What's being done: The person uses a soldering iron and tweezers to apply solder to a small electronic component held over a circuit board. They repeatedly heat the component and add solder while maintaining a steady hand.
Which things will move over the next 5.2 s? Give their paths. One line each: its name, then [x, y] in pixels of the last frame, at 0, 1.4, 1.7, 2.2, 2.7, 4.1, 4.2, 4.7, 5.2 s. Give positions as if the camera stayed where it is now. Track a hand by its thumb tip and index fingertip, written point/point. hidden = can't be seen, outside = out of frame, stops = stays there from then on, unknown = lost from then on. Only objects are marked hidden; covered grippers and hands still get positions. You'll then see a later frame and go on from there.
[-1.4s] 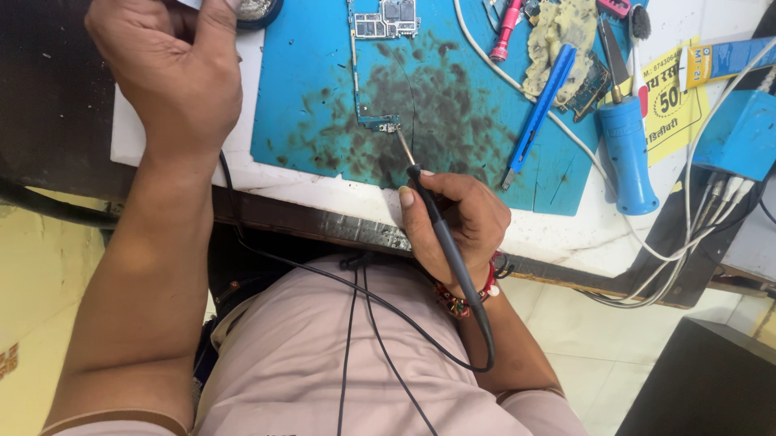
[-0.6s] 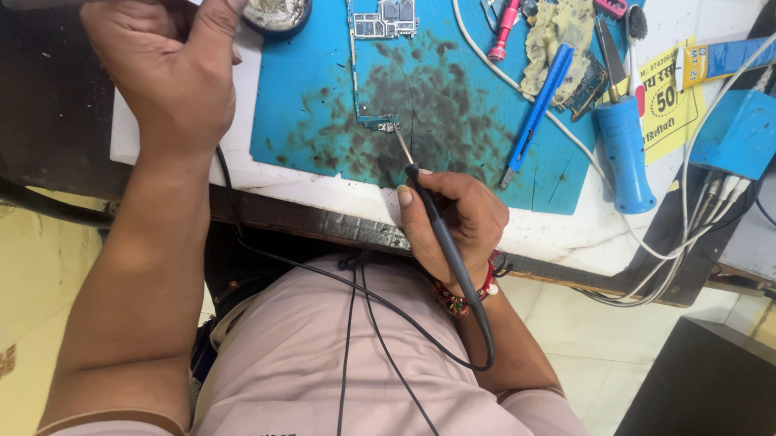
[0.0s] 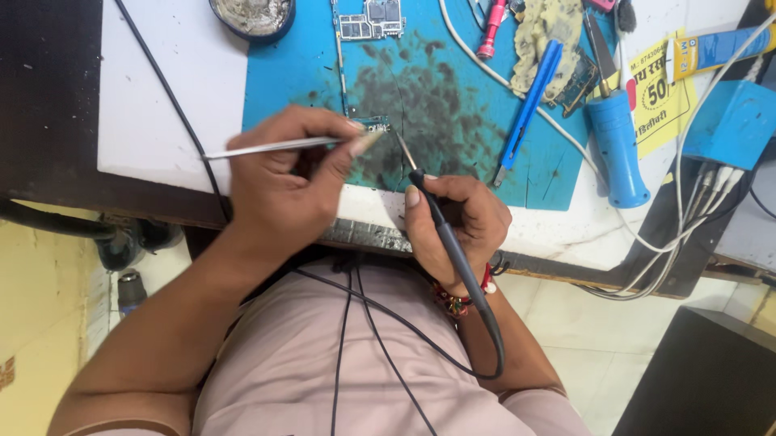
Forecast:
metal tweezers: [285, 147] [315, 152] stops
left hand: [353, 137]/[345, 130] [369, 140]/[361, 134] stops

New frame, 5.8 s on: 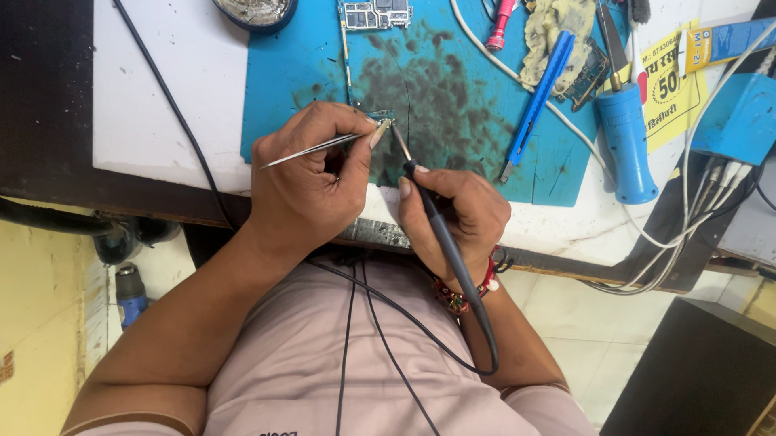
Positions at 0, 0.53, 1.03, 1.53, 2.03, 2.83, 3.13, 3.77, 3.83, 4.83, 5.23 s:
soldering iron with dark grey handle: [440, 228] [438, 229] [438, 226] [438, 229] [447, 226] [454, 222] [451, 215] [421, 218] [450, 228] [419, 160] [422, 182]
metal tweezers: [318, 147] [317, 149] [316, 146] [314, 145] [316, 142] [318, 141] [255, 139] [217, 157] [219, 161] [190, 98] [248, 74]
phone circuit board: [373, 16] [373, 16] [373, 16] [373, 16] [373, 16] [373, 16] [373, 16] [361, 89] [374, 108] [377, 156] [375, 156]
left hand: [370, 133]/[362, 128] [370, 134]/[362, 127] [370, 132]/[362, 127] [371, 133]/[361, 127] [373, 131]/[359, 128] [369, 132]/[359, 124] [341, 123]/[319, 111] [289, 134]/[261, 120] [294, 139]/[264, 123] [277, 75]/[256, 67] [335, 71]/[319, 58]
right hand: [405, 184]/[422, 180] [405, 184]/[421, 179] [406, 183]/[422, 177] [406, 183]/[422, 179] [413, 176]/[434, 167] [427, 176]/[445, 161] [410, 165]/[428, 143] [414, 174]/[405, 150] [437, 173]/[431, 154] [380, 143]/[417, 95] [415, 159]/[412, 126]

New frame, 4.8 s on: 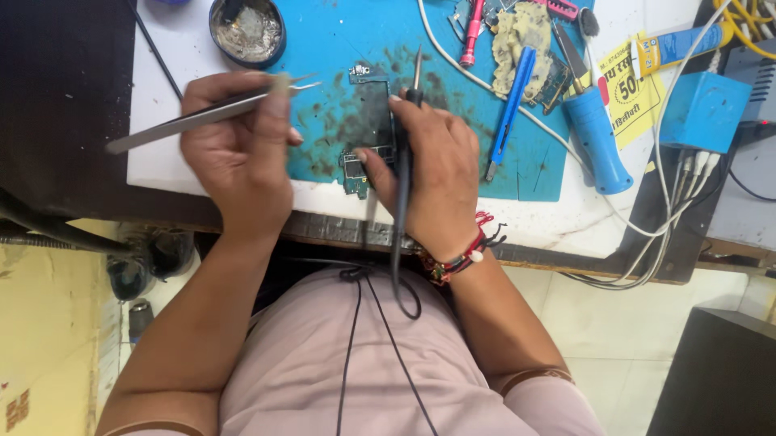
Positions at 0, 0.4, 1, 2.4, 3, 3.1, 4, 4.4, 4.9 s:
soldering iron with dark grey handle: [404, 163] [408, 184] [395, 148] [436, 187] stops
metal tweezers: [209, 115] [256, 97] [277, 112] [305, 121] [307, 123] [307, 122] [300, 121] stops
phone circuit board: [367, 163] [366, 164] [369, 179] [375, 185] stops
left hand: [279, 95]/[262, 90] [327, 92]/[313, 82] [342, 108]/[330, 96] [352, 105]/[342, 98] stops
right hand: [369, 153]/[397, 107] [401, 165]/[395, 134] [388, 126]/[375, 88] [398, 153]/[412, 141] stops

